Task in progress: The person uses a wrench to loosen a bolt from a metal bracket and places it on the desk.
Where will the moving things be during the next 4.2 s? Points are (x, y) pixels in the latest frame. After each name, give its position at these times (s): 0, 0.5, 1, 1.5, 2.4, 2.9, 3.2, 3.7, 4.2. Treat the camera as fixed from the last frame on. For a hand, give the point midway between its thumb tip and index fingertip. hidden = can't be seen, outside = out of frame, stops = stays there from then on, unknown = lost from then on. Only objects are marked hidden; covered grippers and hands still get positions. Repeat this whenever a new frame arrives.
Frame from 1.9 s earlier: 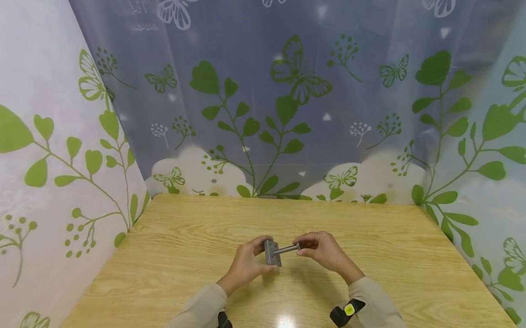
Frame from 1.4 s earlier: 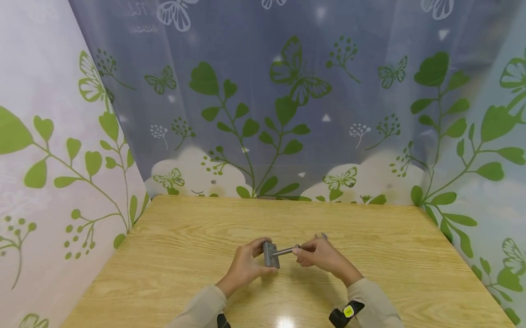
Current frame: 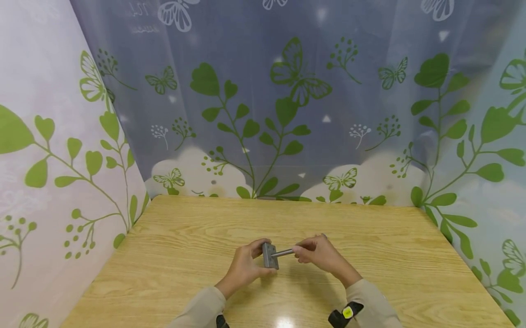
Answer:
long silver bolt: (284, 252) (284, 253) (286, 250) (286, 252) (297, 253) (306, 259) stops
left hand: (274, 251) (274, 251) (275, 250) (274, 250) (270, 247) (267, 252) (267, 254) stops
right hand: (292, 244) (292, 247) (292, 245) (295, 242) (302, 245) (312, 253) (315, 256) stops

